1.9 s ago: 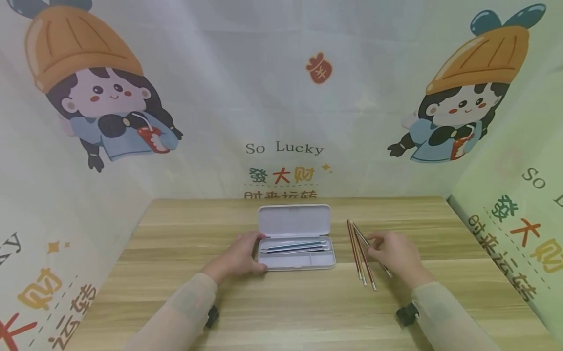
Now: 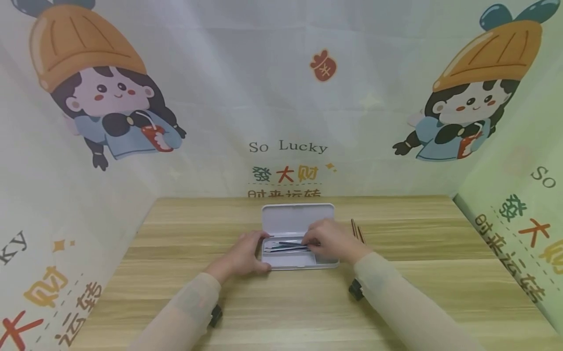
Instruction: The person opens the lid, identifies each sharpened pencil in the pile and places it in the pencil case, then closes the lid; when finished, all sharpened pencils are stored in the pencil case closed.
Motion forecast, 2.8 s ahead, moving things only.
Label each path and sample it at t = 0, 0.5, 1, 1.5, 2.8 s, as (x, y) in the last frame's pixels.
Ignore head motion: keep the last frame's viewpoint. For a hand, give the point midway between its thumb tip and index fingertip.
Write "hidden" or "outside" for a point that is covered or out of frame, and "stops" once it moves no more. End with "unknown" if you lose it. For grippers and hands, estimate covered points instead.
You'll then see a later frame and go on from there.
right hand: (298, 242) (293, 242) (294, 236) (314, 205) (320, 219)

